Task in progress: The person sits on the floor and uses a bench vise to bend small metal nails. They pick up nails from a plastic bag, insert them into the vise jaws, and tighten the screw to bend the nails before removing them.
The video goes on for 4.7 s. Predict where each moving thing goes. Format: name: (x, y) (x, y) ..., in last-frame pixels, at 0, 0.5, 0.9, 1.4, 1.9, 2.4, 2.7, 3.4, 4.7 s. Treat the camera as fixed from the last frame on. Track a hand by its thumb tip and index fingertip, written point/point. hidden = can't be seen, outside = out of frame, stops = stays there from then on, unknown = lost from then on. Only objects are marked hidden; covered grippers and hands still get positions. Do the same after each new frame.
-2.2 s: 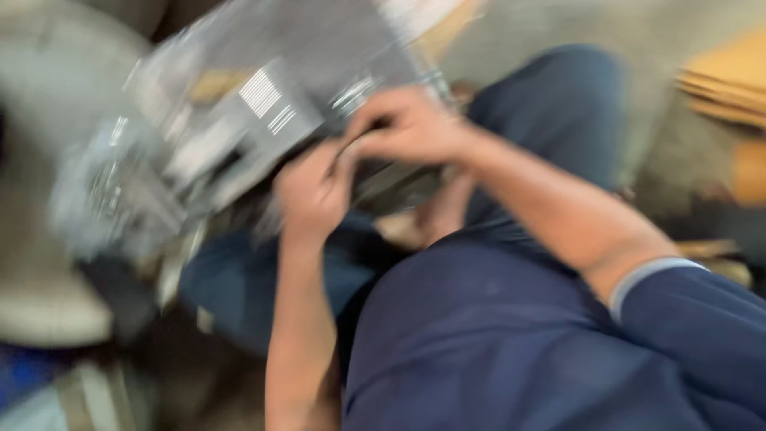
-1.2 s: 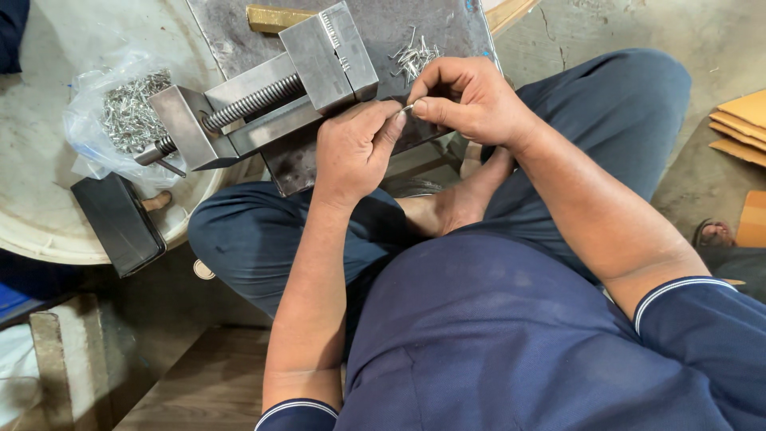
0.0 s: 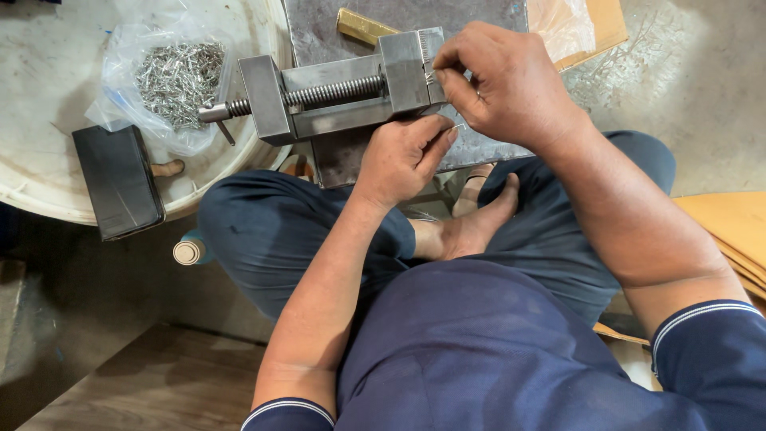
small metal nail: (456, 126) (460, 127) (455, 121) (430, 85) hidden hidden hidden hidden hidden
small metal nail: hidden hidden hidden hidden (442, 128) (441, 131) (436, 133) (424, 137) (436, 82)
left hand: (454, 134)/(449, 136) (452, 134)/(453, 126) (452, 138)/(448, 128) (457, 140)/(451, 132) (440, 139)/(427, 148) (440, 134)/(432, 139) (438, 130)/(434, 135) (419, 152)/(424, 145) (455, 144)/(447, 130)
right hand: (450, 74)/(448, 66) (475, 112)/(470, 104) (462, 121)/(466, 115) (437, 92)/(443, 83) (458, 140)/(457, 129) (451, 143)/(450, 127) (445, 140)/(446, 131) (449, 145)/(450, 133) (448, 78)/(455, 74)

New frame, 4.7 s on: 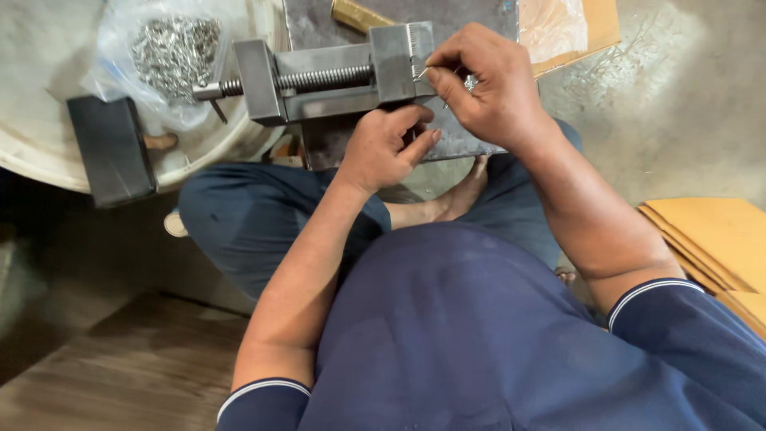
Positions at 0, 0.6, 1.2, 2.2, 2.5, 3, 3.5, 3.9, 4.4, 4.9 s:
small metal nail: hidden hidden hidden (441, 118) (450, 111) (426, 80) (424, 81) hidden hidden hidden
right hand: (432, 72)/(440, 68) (453, 77)/(447, 65) (485, 102)/(484, 85) (447, 118)/(453, 112) (454, 113)/(458, 106) (432, 80)/(437, 71) (431, 83)/(435, 72) (497, 74)/(498, 65) (480, 106)/(484, 92) (455, 119)/(463, 115)

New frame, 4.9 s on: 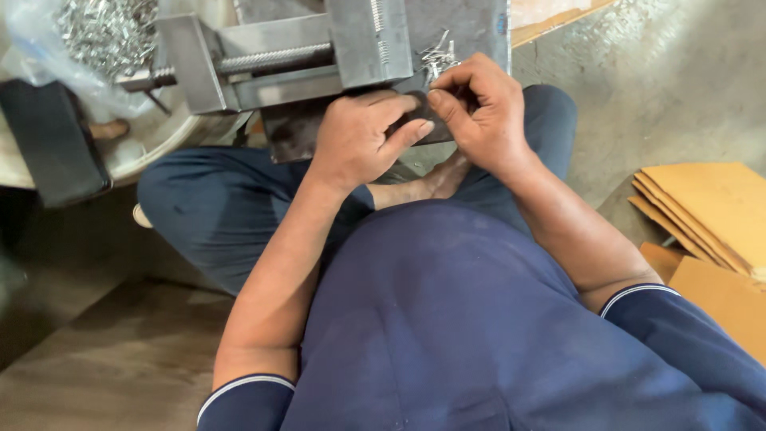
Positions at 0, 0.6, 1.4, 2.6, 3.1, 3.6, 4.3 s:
small metal nail: (429, 86) (420, 69) hidden hidden hidden hidden hidden
small metal nail: hidden hidden hidden (439, 84) (421, 103) (394, 68) hidden
left hand: (429, 126)/(413, 108) (421, 115)/(413, 97) (419, 112)/(411, 92) (413, 120)/(407, 103) (415, 115)/(413, 105) (415, 117)/(409, 102) (399, 120)/(392, 103)
right hand: (436, 94)/(444, 89) (431, 74)/(435, 67) (433, 45)/(431, 36) (443, 92)/(448, 87) (429, 101)/(428, 101) (409, 74)/(418, 63) (393, 75)/(394, 52)

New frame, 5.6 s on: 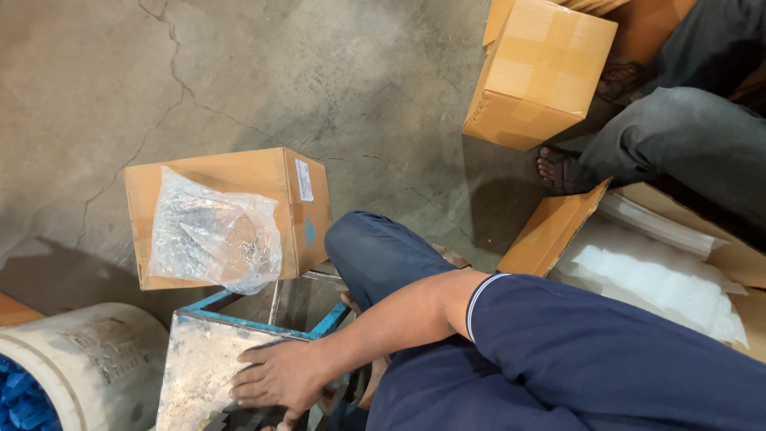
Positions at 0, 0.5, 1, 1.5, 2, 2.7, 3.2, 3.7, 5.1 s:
small metal nail: hidden hidden hidden hidden hidden hidden (283, 374) (285, 365) outside
left hand: (275, 401)/(263, 408) (307, 411)/(302, 419) (390, 342)/(381, 324) (386, 330)/(381, 314) (391, 327)/(386, 307) (394, 353)/(393, 351) (393, 349)/(383, 338) (388, 360)/(378, 347) (285, 417)/(270, 409)
right hand: outside/(227, 406) (281, 413)/(241, 391) (274, 417)/(242, 396) (271, 416)/(237, 391) (274, 391)/(239, 386) (286, 367)/(273, 369) (294, 365)/(274, 370) (285, 358)/(274, 357) (242, 420)/(232, 428)

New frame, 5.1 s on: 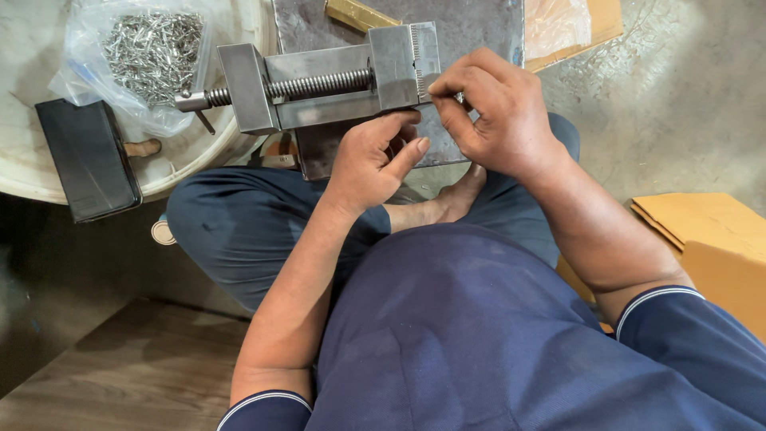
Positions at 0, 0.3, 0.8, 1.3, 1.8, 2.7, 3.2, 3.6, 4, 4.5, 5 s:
small metal nail: hidden hidden hidden hidden (415, 132) (439, 112) (425, 90) (426, 91) (422, 95) hidden hidden
left hand: (426, 145)/(419, 120) (427, 154)/(422, 116) (416, 156)/(411, 134) (414, 154)/(407, 135) (420, 147)/(413, 141) (425, 144)/(417, 119) (426, 146)/(420, 115) (427, 146)/(421, 113) (425, 148)/(420, 111) (421, 153)/(417, 133) (420, 152)/(415, 134)
right hand: (440, 98)/(441, 90) (430, 102)/(426, 90) (464, 102)/(467, 88) (435, 77)/(441, 72) (423, 129)/(421, 134) (442, 111)/(450, 107) (435, 90)/(442, 84) (437, 91)/(442, 84) (430, 94)/(430, 81) (467, 124)/(470, 109) (440, 145)/(441, 122)

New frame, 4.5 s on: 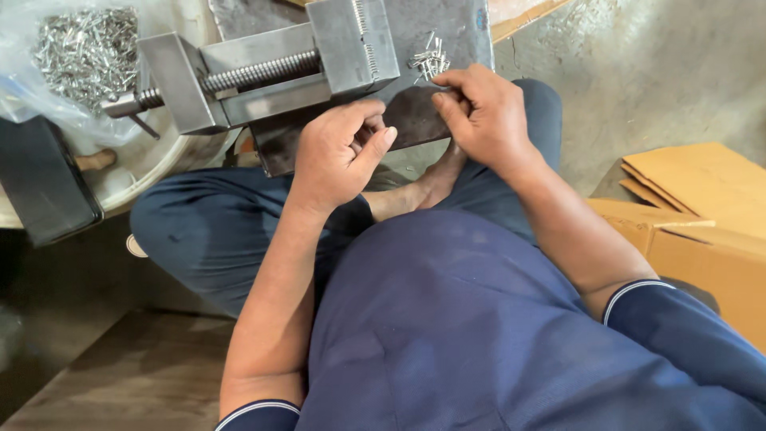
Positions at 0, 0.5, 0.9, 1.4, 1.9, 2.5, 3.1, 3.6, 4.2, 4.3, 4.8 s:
small metal nail: hidden (410, 91) (406, 97) (404, 94) (398, 101) (392, 112) (388, 74) (378, 71) hidden hidden hidden
left hand: (390, 134)/(383, 113) (389, 133)/(381, 115) (389, 133)/(380, 113) (390, 133)/(381, 110) (398, 123)/(392, 108) (388, 127)/(382, 121) (393, 133)/(388, 91) (393, 135)/(388, 88) (390, 143)/(387, 86) (388, 146)/(384, 87) (388, 156)/(384, 131)
right hand: (438, 97)/(439, 81) (411, 124)/(410, 99) (414, 101)/(413, 87) (419, 94)/(422, 86) (417, 94)/(413, 100) (402, 110)/(400, 105) (404, 72)/(404, 65) (386, 69)/(384, 59) (427, 90)/(427, 77) (431, 94)/(432, 83) (411, 108)/(404, 90)

